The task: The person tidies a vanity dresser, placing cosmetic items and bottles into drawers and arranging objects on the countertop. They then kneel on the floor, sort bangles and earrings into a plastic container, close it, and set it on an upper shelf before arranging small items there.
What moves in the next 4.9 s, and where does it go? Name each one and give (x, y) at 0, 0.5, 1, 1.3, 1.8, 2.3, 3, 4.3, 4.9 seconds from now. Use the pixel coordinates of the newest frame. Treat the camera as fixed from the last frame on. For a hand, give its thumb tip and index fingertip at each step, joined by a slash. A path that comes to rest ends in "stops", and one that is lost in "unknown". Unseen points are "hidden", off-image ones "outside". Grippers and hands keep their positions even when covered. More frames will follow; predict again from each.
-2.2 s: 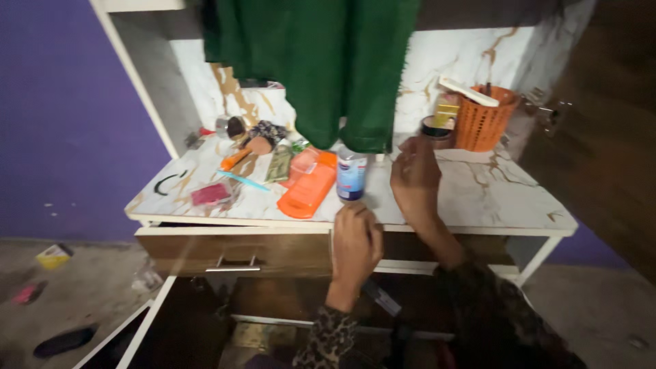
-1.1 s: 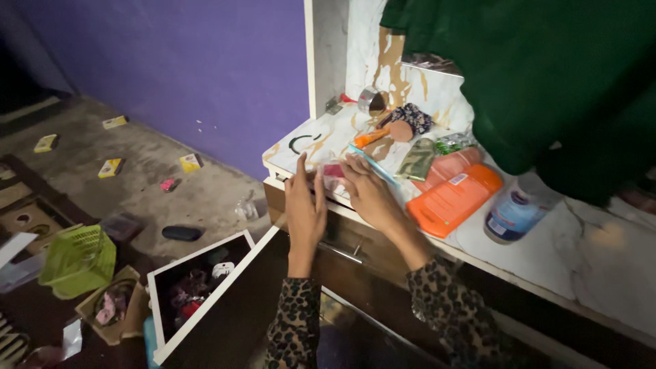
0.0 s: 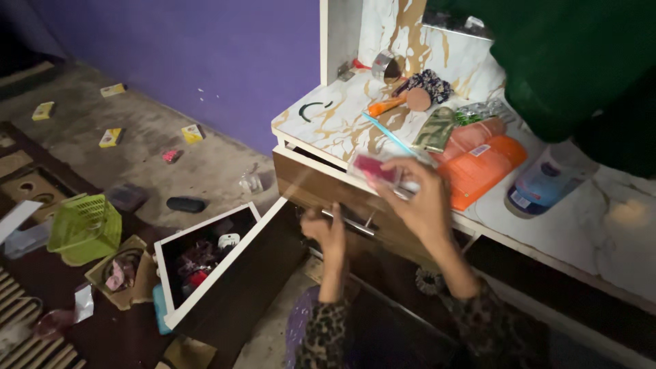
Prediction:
clear case with pink contents: (375, 169) (393, 181) hidden hidden hidden hidden hidden hidden hidden
brown drawer with metal handle: (354, 207) (350, 233) (341, 257) (341, 251) (346, 249) (340, 245) (345, 246) (344, 247) (343, 242)
olive green cosmetic tube: (435, 129) (435, 129) (435, 129) (435, 129) (435, 129) (435, 129) (435, 129) (435, 129) (444, 116)
left hand: (335, 200)/(311, 207) (335, 224)/(344, 233) (301, 197)/(266, 183) (323, 198)/(290, 175) (321, 201)/(294, 181) (320, 201)/(294, 180) (342, 220)/(296, 182) (339, 217)/(282, 185) (378, 265)/(313, 187)
right hand: (375, 183)/(387, 166) (385, 194)/(395, 165) (345, 206)/(335, 201) (353, 160)/(353, 159) (396, 148)/(404, 143) (361, 215)/(357, 209) (385, 119)/(375, 101) (336, 215)/(333, 200) (440, 152)/(427, 144)

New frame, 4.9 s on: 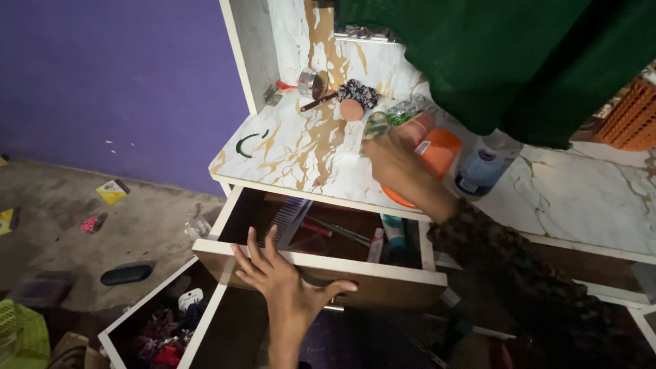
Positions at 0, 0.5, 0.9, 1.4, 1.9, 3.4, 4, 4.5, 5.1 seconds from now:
brown drawer with metal handle: (318, 281) (330, 227) (364, 234) stops
olive green cosmetic tube: (376, 127) (365, 132) (398, 163) outside outside hidden hidden hidden outside
large orange lotion tube: (433, 159) (433, 159) (433, 159) (433, 159) (433, 159) (433, 159) (432, 159) (532, 139) outside
clear bottle with blue label and purple cap: (485, 165) (485, 165) (485, 165) (485, 165) (485, 165) (485, 165) (514, 148) (513, 151) (511, 156)
green hanging cloth: (507, 62) (507, 62) (507, 62) (507, 62) outside outside outside outside outside
left hand: (357, 288)/(270, 230) (353, 219)/(265, 185) (396, 186)/(367, 153) outside outside (486, 79)/(528, 34) (436, 183)/(408, 151) (533, 179)/(517, 125) outside
right hand: (381, 159)/(368, 154) (374, 138)/(377, 125) (416, 128)/(418, 96) outside outside (505, 109)/(552, 75) (486, 141)/(553, 89) (515, 166)/(538, 108) outside

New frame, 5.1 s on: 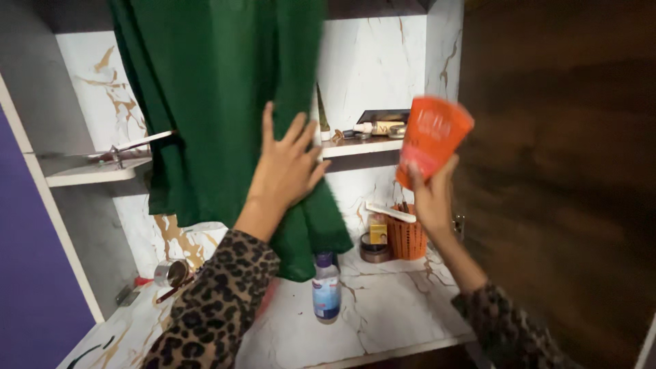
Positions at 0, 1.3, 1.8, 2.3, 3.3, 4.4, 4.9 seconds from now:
large orange lotion tube: (432, 141) (329, 100) hidden hidden hidden (329, 105) hidden
salmon pink cosmetic tube: (266, 298) (266, 298) (266, 298) (257, 304) (307, 186) (353, 105) (349, 95)
green hanging cloth: (231, 123) (232, 139) (243, 165) (269, 197) (239, 156) (225, 135) (244, 135)
left hand: (329, 164)/(314, 146) (295, 179)/(303, 149) (301, 193)/(302, 156) (270, 316)/(238, 302) (280, 156)/(257, 116) (282, 165)/(292, 129) (308, 171)/(310, 129)
right hand: (415, 164)/(438, 148) (327, 128)/(342, 122) (299, 218)/(297, 209) (252, 282)/(242, 260) (315, 227)/(344, 167) (349, 119)/(361, 110) (348, 114)/(359, 108)

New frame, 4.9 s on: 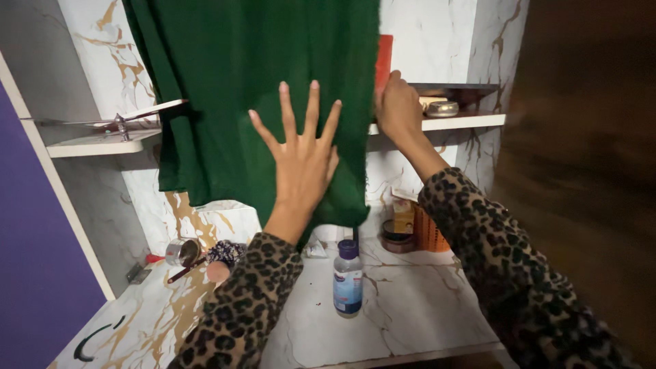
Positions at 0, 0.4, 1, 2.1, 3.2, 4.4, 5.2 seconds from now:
dark floral scrunchie: (227, 252) (227, 252) (227, 252) (233, 252) (220, 346) hidden hidden
peach makeup sponge: (217, 272) (217, 272) (217, 272) (217, 272) (217, 272) hidden (181, 314)
green hanging cloth: (261, 108) (272, 120) (282, 149) (329, 211) stops
left hand: (334, 151)/(339, 102) (337, 162)/(346, 117) (347, 208)/(354, 165) (144, 314)/(139, 306) outside outside/(152, 368) outside/(176, 355)
right hand: (378, 87)/(392, 81) (385, 89)/(393, 84) (392, 147)/(392, 139) (249, 252)/(245, 248) (223, 362)/(222, 328) (219, 273)/(206, 244) (190, 329)/(187, 302)

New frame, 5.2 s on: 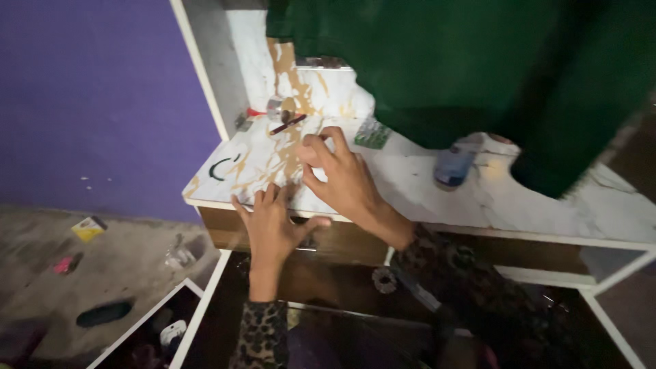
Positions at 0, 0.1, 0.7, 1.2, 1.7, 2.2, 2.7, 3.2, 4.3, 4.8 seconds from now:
peach makeup sponge: (311, 147) (341, 151) (649, 118) hidden hidden hidden hidden hidden hidden hidden
dark red makeup pencil: (288, 124) (288, 124) (288, 124) (288, 124) (288, 124) (288, 124) (288, 124) (294, 162) (642, 76) (599, 77)
green hanging cloth: (472, 72) (472, 72) (438, 26) (413, 10) (438, 22) (464, 29) stops
left hand: (328, 222)/(289, 188) (344, 203)/(318, 171) (578, 165)/(623, 111) (531, 115)/(552, 79) (500, 134)/(519, 85) (276, 154)/(264, 140) (272, 168)/(256, 152) (267, 170)/(259, 153) (514, 204)/(524, 186) (519, 200)/(509, 174)
right hand: (306, 167)/(305, 142) (334, 171)/(339, 144) (636, 125)/outside (575, 77)/(595, 61) (570, 95)/(575, 82) (327, 151)/(322, 139) (296, 143)/(269, 122) (300, 162)/(295, 156) outside (625, 42)/(636, 36)

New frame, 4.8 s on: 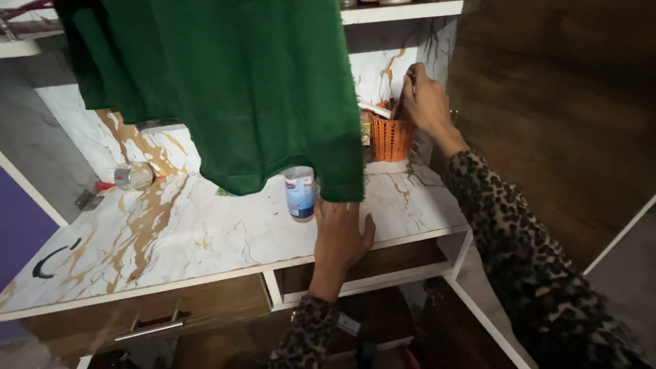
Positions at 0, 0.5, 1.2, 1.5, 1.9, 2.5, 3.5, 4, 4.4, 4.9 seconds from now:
clear bottle with blue label and purple cap: (299, 193) (299, 193) (295, 195) (248, 224) (60, 190) outside outside outside outside hidden
left hand: (369, 216)/(356, 195) (372, 216)/(356, 197) (315, 205)/(280, 186) (271, 239)/(229, 223) (104, 224)/(41, 200) (19, 54)/outside outside outside outside outside
right hand: (405, 75)/(412, 69) (388, 114)/(389, 102) (402, 179)/(402, 175) (312, 189)/(301, 187) (54, 225)/(56, 162) outside outside outside outside (12, 272)/outside

